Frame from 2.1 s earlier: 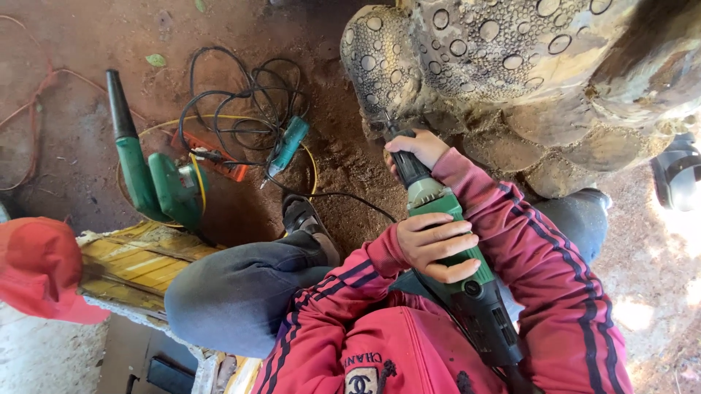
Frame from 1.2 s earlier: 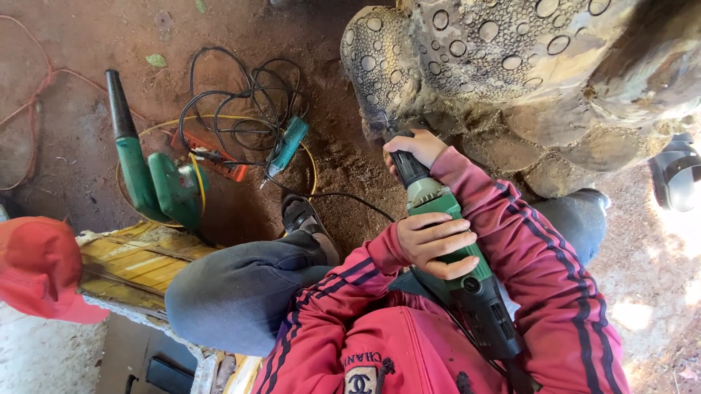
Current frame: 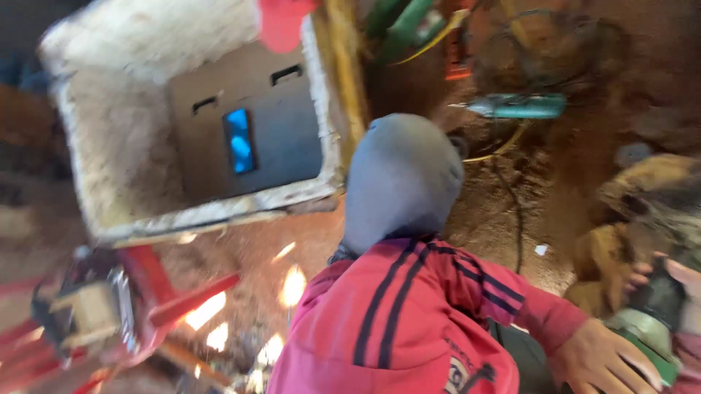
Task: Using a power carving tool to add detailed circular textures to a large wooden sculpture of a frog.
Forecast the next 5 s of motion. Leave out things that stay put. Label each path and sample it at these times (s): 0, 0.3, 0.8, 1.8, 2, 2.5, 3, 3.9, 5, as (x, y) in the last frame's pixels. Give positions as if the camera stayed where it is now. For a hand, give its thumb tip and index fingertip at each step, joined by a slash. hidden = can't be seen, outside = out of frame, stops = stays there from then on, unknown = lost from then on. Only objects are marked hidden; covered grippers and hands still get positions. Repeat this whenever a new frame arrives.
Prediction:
green and black power carving grinder: (640, 361) (596, 361) (597, 377) outside outside outside outside outside outside
left hand: (581, 368)/(603, 368) outside outside outside outside outside outside outside outside
right hand: (617, 231)/(610, 230) (607, 229)/(599, 238) (642, 238)/(639, 238) (671, 245)/(644, 242) (672, 246)/(645, 243) (673, 244)/(650, 245) (682, 241)/(659, 245) (681, 237)/(655, 238) outside/(690, 263)

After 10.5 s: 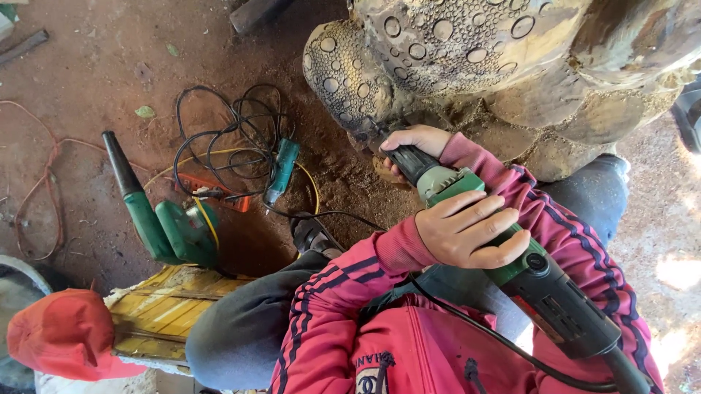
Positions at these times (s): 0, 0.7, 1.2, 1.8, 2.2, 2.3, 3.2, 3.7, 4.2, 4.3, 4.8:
green and black power carving grinder: (492, 233) (490, 233) (488, 230) (469, 259) (469, 257) (469, 258) (467, 257) (533, 235) (535, 220) (534, 216) (529, 210)
left hand: (513, 244)/(530, 235) (515, 245)/(532, 237) (511, 243)/(531, 233) (485, 268)/(503, 272) (481, 263)/(499, 271) (482, 263)/(498, 272) (482, 263)/(496, 270) (564, 255)/(578, 235) (553, 221)/(573, 216) (550, 216)/(571, 213) (546, 209)/(568, 205)
right hand: (383, 150)/(386, 154) (390, 144)/(393, 148) (390, 143)/(393, 148) (374, 164)/(379, 159) (378, 160)/(385, 154) (379, 160)/(386, 153) (375, 162)/(383, 157) (408, 139)/(411, 153) (402, 130)/(404, 152) (401, 129)/(403, 152) (397, 125)/(401, 149)

